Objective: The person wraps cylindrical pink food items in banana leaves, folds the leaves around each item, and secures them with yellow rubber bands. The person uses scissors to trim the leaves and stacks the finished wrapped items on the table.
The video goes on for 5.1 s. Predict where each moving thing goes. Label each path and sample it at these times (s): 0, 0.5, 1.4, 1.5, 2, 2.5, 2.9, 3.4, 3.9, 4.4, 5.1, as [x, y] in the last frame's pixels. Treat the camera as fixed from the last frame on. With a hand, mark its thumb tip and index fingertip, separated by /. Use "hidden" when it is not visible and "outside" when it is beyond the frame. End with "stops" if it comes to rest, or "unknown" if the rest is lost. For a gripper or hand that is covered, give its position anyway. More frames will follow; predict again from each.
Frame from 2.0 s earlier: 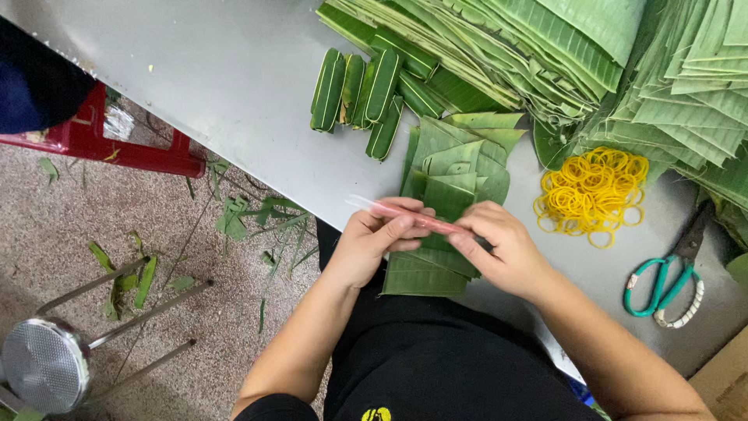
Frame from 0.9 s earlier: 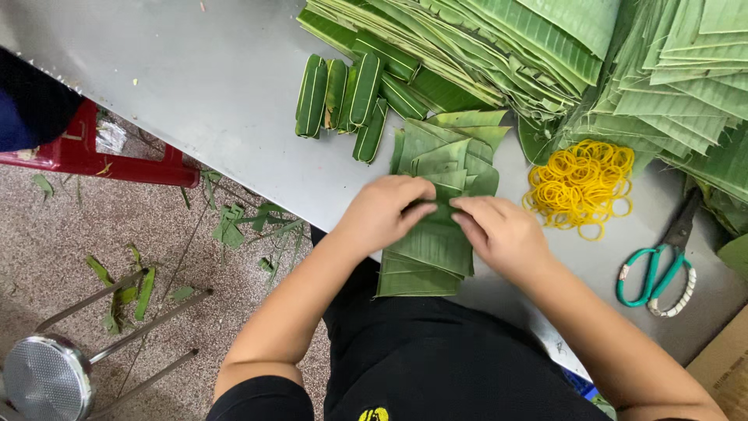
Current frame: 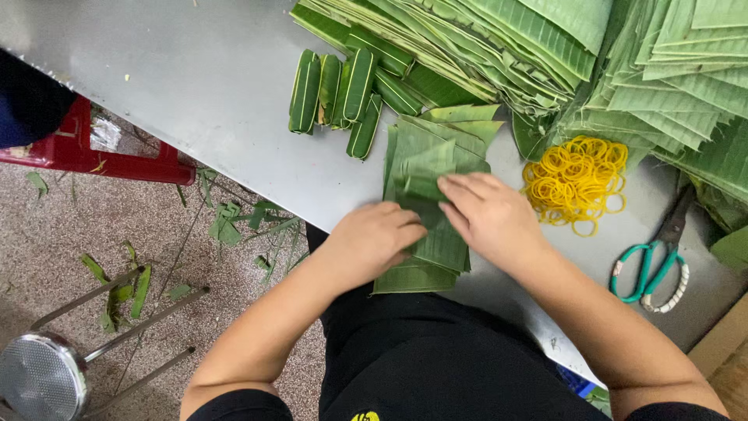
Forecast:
banana leaf wrap parcel: [430, 199] [437, 219] [439, 195] [436, 188] [438, 159] [435, 217] [463, 238] [464, 247] [464, 250] [463, 254] [456, 266]
left hand: [403, 258]/[419, 233] [425, 231]/[431, 219] [435, 205]/[430, 190] [426, 206]/[427, 187] [426, 175]/[434, 142] [437, 225]/[433, 189] [443, 284]/[454, 185] [459, 252]/[473, 207] [438, 251]/[476, 256] [447, 294]/[471, 217] [459, 301]/[457, 221]
right hand: [445, 209]/[444, 184] [448, 228]/[447, 211] [445, 207]/[443, 183] [445, 204]/[446, 176] [447, 179]/[449, 143] [444, 253]/[439, 206] [460, 271]/[464, 204] [471, 268]/[463, 219] [452, 269]/[455, 251] [482, 230]/[456, 220] [466, 234]/[457, 223]

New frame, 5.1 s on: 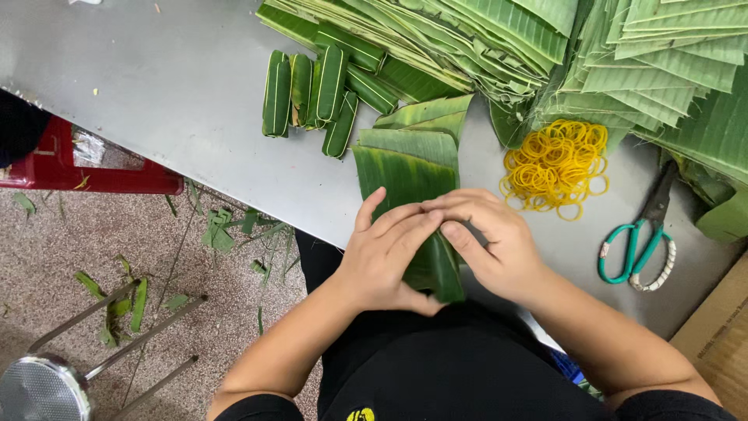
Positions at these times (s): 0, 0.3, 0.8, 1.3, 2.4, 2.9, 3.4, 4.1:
banana leaf wrap parcel: [439, 260] [433, 244] [424, 244] [405, 257] [395, 246] [413, 239] [381, 219] [300, 94]
yellow rubber band: hidden hidden [455, 203] [452, 210] [434, 215] [440, 227] [396, 218] hidden
pale banana leaf sheet: [545, 14] [545, 14] [545, 14] [545, 14] [545, 14] [545, 14] [545, 14] outside
left hand: [447, 294]/[437, 214] [439, 288]/[425, 201] [416, 298]/[438, 191] [411, 313]/[424, 205] [434, 279]/[374, 210] [429, 284]/[421, 191] [390, 267]/[388, 169] [317, 152]/[317, 121]
right hand: [448, 227]/[439, 216] [550, 150]/[554, 144] [462, 217]/[460, 213] [465, 191]/[450, 200] [431, 240]/[413, 197] [435, 241]/[416, 209] [436, 178]/[421, 191] outside

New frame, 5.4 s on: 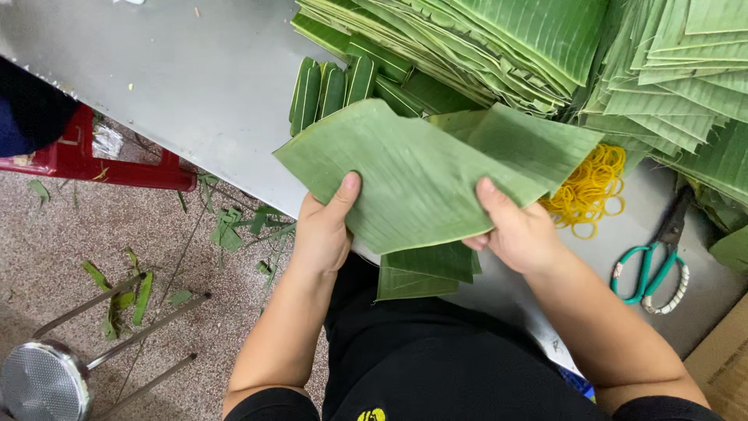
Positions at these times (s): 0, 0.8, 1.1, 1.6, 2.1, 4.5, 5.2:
pale banana leaf sheet: [421, 175] [480, 175] [409, 196] [430, 195] [444, 212] [407, 227] [407, 227]
large glossy banana leaf: [543, 29] [543, 29] [543, 29] [543, 29] [543, 29] [479, 24] [403, 122]
bundle of banana leaf pieces: hidden hidden hidden hidden [337, 213] [356, 208] [278, 173]
left hand: [350, 179]/[355, 159] [413, 244]/[399, 189] [366, 205]/[373, 181] [382, 213]/[389, 205] [366, 181]/[366, 171] [337, 185]/[381, 162] [321, 168]/[329, 151]
right hand: [488, 188]/[468, 198] [429, 259]/[423, 267] [460, 207]/[438, 215] [427, 252]/[420, 249] [453, 260]/[429, 248] [531, 21]/[532, 19] [547, 98]/[527, 80]

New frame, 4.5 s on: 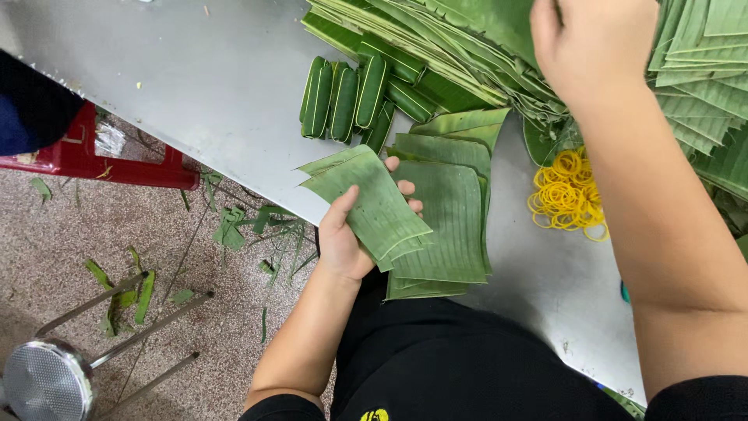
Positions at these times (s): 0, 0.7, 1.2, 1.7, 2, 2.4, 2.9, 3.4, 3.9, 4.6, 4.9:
large glossy banana leaf: [503, 21] [422, 119] [440, 40] [506, 21] [572, 28] stops
bundle of banana leaf pieces: [368, 205] [288, 168] [117, 204] [332, 196] [422, 221] [430, 251] [456, 280] [444, 200] [424, 211] [436, 203] [442, 205]
left hand: [350, 181]/[393, 159] [333, 163]/[339, 146] [114, 188]/[122, 171] [323, 200]/[343, 162] [428, 226]/[431, 202] [405, 212]/[451, 206] [451, 282]/[447, 198] [395, 213]/[379, 168] [386, 192]/[384, 173] [432, 206]/[430, 194] [444, 196]/[441, 178]
right hand: [553, 20]/[555, 18] [568, 98]/[550, 80] [566, 18]/[571, 9] [500, 72]/[515, 19] [435, 196]/[426, 164] [457, 291]/[443, 269] [440, 258]/[472, 253] [449, 245]/[430, 224] [421, 263]/[405, 238] [417, 266]/[413, 245] [419, 270]/[412, 245]

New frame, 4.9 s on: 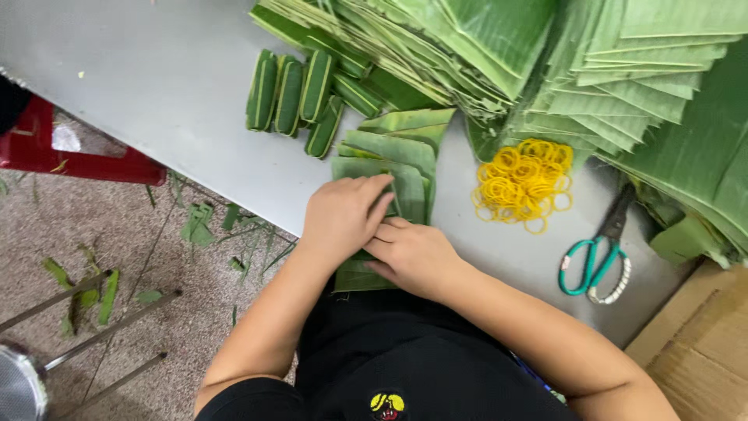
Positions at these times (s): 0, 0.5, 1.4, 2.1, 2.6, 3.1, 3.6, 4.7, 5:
bundle of banana leaf pieces: [389, 205] [391, 216] [355, 195] [393, 232] [379, 217] [372, 220] [367, 222] [377, 225] [380, 226]
bunch of pink food sticks: hidden hidden hidden outside [155, 106] [224, 146] [216, 163] stops
left hand: [390, 196]/[387, 178] [394, 195]/[388, 175] [273, 166]/[266, 153] outside [175, 138]/[108, 108] [210, 133]/[188, 127] [339, 232]/[343, 217] [370, 228]/[366, 218] [369, 242]/[367, 225]
right hand: [370, 268]/[363, 244] [373, 267]/[360, 240] [359, 240]/[350, 217] [396, 263]/[385, 246] [380, 253]/[371, 231] [369, 258]/[361, 238] [388, 255]/[381, 240] [389, 241]/[385, 227] [388, 242]/[385, 220]

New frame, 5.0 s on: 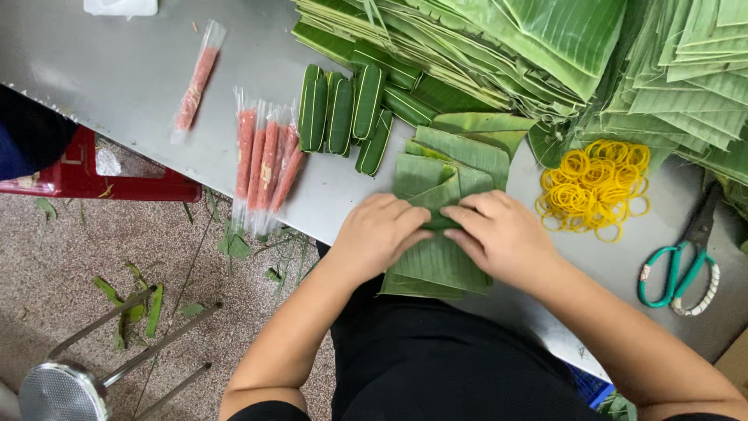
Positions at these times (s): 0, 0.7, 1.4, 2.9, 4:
pale banana leaf sheet: [442, 240] [442, 240] [448, 214] hidden hidden
bundle of banana leaf pieces: [439, 219] [432, 232] [451, 230] [444, 255] [439, 295]
left hand: [426, 237]/[423, 218] [426, 273]/[440, 255] [442, 243]/[438, 224] [441, 256]/[453, 235] [423, 267]/[475, 257]
right hand: [448, 236]/[444, 212] [455, 260]/[446, 228] [460, 245]/[461, 220] [452, 301]/[447, 244] [447, 281]/[445, 267]

